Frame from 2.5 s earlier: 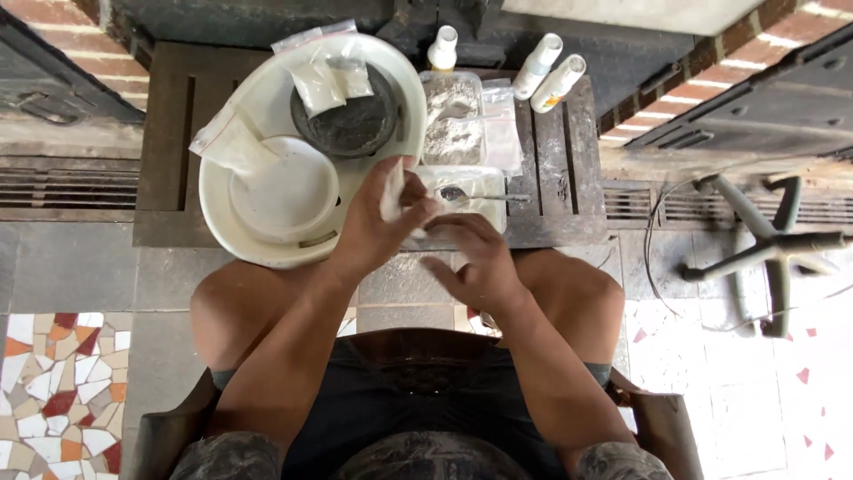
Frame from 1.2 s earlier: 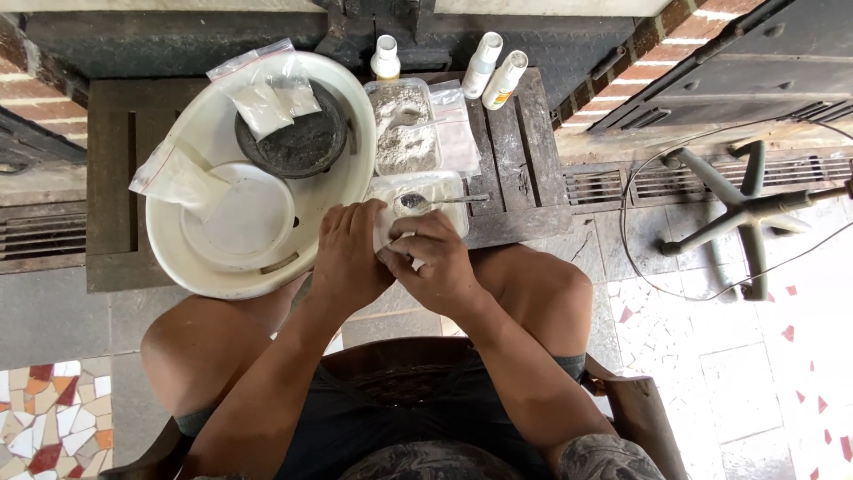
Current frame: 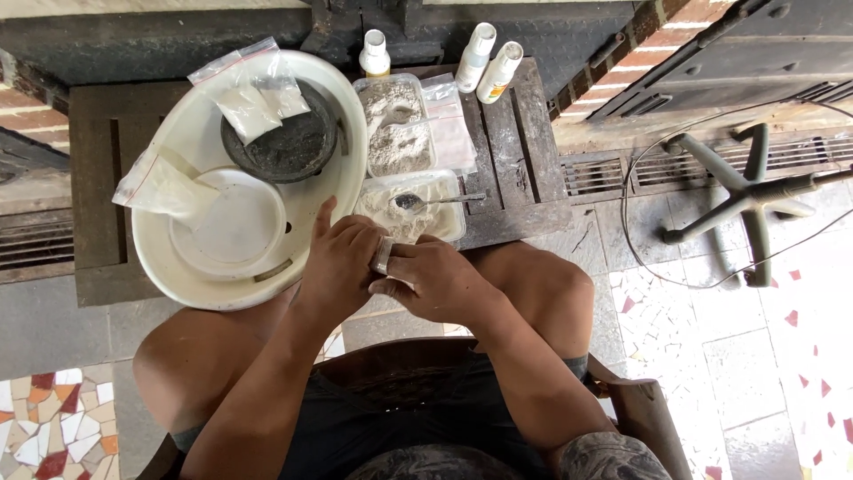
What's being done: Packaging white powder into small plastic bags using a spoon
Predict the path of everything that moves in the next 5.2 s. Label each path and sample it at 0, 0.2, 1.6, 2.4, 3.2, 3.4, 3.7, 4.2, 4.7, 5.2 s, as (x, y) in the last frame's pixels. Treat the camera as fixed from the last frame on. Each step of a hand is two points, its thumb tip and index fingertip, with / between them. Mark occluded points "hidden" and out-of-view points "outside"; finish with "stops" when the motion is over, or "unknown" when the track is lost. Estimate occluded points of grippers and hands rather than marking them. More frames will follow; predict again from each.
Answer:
small clear zip bag: (381, 253) (383, 261) (338, 234) (336, 230) (333, 230) (335, 230) (330, 228) stops
metal spoon: (436, 200) (436, 200) (436, 200) (416, 199) (434, 196) stops
left hand: (380, 258)/(384, 238) (381, 250)/(384, 244) (349, 229)/(341, 220) (345, 224)/(337, 224) (344, 222)/(331, 220) (345, 223)/(334, 222) (339, 222)/(328, 220) stops
right hand: (368, 288)/(386, 280) (361, 305)/(388, 287) (460, 207)/(477, 176) (436, 190)/(437, 191) (463, 187)/(447, 188) (457, 183)/(443, 184) (456, 186)/(446, 185) (478, 181)/(492, 180) (419, 122)/(416, 109) (426, 118)/(423, 123)

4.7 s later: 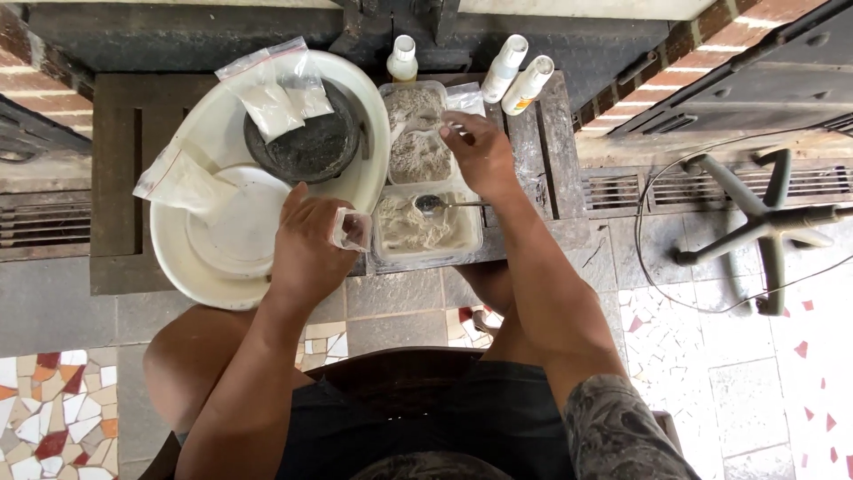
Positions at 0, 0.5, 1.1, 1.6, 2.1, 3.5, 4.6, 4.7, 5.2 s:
small clear zip bag: (350, 229) (351, 231) (352, 231) (356, 232) (356, 232) (383, 241) (437, 188) (446, 181) (456, 175)
white plastic spoon: (446, 127) (450, 133) (452, 135) (446, 142) (459, 131) (454, 146) hidden hidden hidden
zip bag filled with white powder: (181, 183) (181, 183) (181, 183) (181, 183) (181, 183) (181, 183) (206, 183) (211, 188) (248, 152)
left hand: (359, 224)/(353, 217) (359, 227)/(352, 221) (361, 225)/(354, 220) (359, 230)/(353, 225) (360, 230)/(354, 224) (382, 244)/(378, 238) (182, 178)/(169, 168) (186, 176)/(169, 170) (227, 135)/(211, 156)
right hand: (447, 132)/(444, 118) (455, 129)/(451, 134) (467, 134)/(465, 134) (450, 142)/(449, 142) (469, 132)/(466, 130) (473, 143)/(465, 144) (451, 200)/(448, 200) (469, 190)/(465, 195) (480, 180)/(480, 182)

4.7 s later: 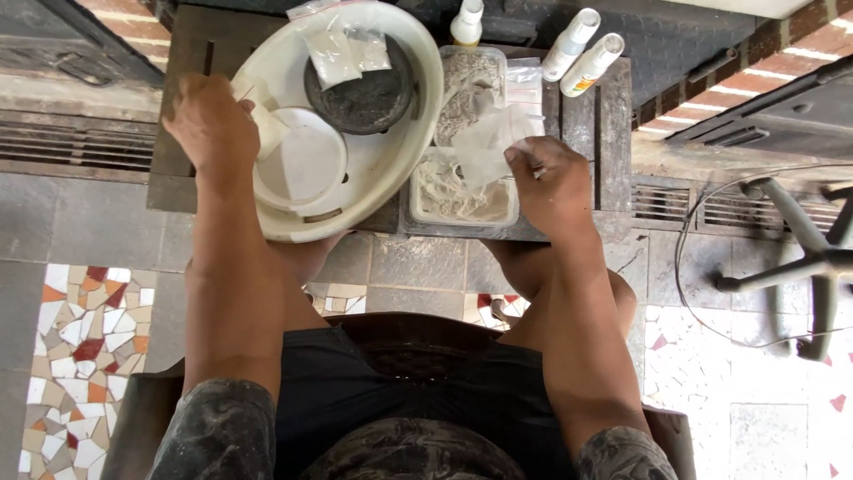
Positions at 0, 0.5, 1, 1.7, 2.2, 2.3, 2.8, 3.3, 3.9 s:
small clear zip bag: (490, 141) (502, 137) (510, 135) (445, 165) (434, 174) (434, 172) (429, 183) (424, 167) (383, 120)
zip bag filled with white powder: (264, 123) (305, 86) (380, 49) (386, 42) stops
left hand: (244, 108)/(229, 99) (288, 67)/(271, 83) (357, 32)/(372, 37) (453, 220)/(429, 134) (434, 192)/(429, 144) (432, 191)/(428, 148) (435, 184)/(432, 161) (442, 166)/(424, 167) (415, 114)/(384, 124)
right hand: (513, 153)/(508, 158) (526, 144)/(525, 148) (523, 145)/(523, 155) (446, 175)/(442, 171) (427, 195)/(434, 177) (428, 194)/(439, 181) (414, 215)/(400, 183) (401, 224)/(401, 184) (516, 102)/(516, 101)

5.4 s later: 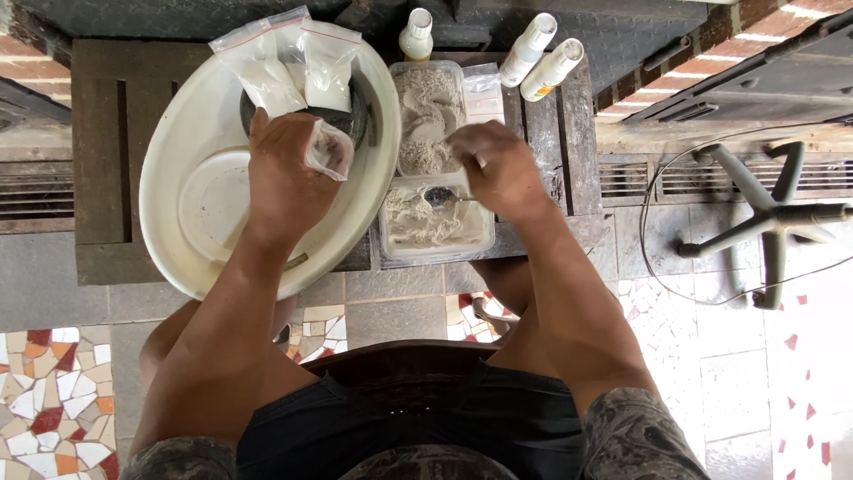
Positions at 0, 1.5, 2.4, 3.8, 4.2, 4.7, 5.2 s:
small clear zip bag: (328, 149) (347, 163) (348, 164) (370, 172) (351, 160) stops
white plastic spoon: (443, 143) (484, 117) (493, 118) (402, 189) (483, 122) (467, 128) (455, 139)
left hand: (331, 143)/(327, 153) (359, 161)/(345, 162) (367, 169)/(353, 148) (384, 177)/(367, 167) (371, 162)/(349, 162) (383, 163)/(353, 157) (381, 159)/(352, 148)
right hand: (456, 150)/(442, 148) (496, 120)/(489, 115) (521, 112)/(506, 114) (415, 191)/(401, 196) (521, 122)/(505, 118) (492, 134)/(482, 129) (486, 140)/(473, 134)

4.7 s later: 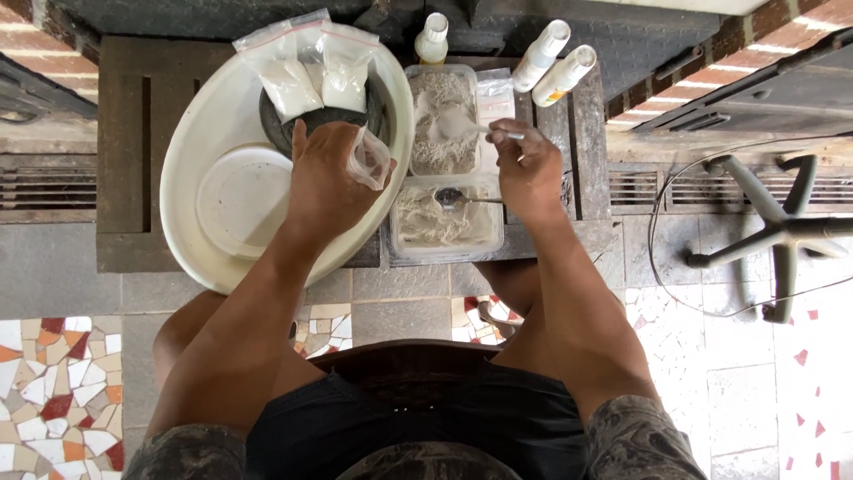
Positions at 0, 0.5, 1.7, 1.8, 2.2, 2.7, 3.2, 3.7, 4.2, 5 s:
small clear zip bag: (368, 159) (367, 158) (370, 159) (371, 159) (373, 159) (390, 174) (373, 161) stops
white plastic spoon: (480, 129) (467, 140) (494, 125) (501, 123) (507, 127) (421, 189) (491, 130) (500, 127) (498, 134) (509, 130)
left hand: (397, 161)/(368, 153) (395, 156)/(368, 145) (393, 162)/(369, 156) (392, 164)/(368, 157) (391, 165)/(369, 156) (397, 178)/(385, 168) (392, 167)/(368, 160) stops
right hand: (504, 135)/(495, 130) (498, 142)/(485, 135) (522, 126)/(507, 123) (533, 122)/(518, 120) (557, 121)/(536, 123) (428, 200)/(427, 199) (521, 137)/(507, 130) (520, 131)/(508, 127) (515, 135)/(509, 135) (544, 127)/(527, 125)

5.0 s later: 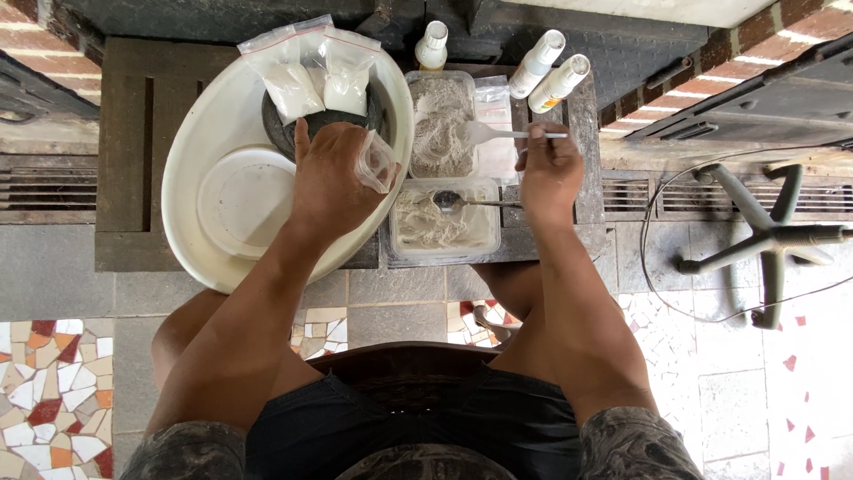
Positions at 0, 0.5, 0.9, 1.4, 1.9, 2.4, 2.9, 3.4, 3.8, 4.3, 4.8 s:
white plastic spoon: (508, 135) (475, 151) (434, 186) (464, 163) (460, 167) (452, 173) (464, 163) stops
right hand: (541, 131)/(525, 129) (526, 141)/(505, 147) (456, 190)/(441, 194) (482, 159)/(471, 158) (468, 168)/(458, 168) (462, 175)/(452, 173) (476, 163)/(462, 165) (489, 155)/(480, 158) (491, 159)/(482, 163) (483, 162)/(480, 163) (477, 160)/(469, 159)

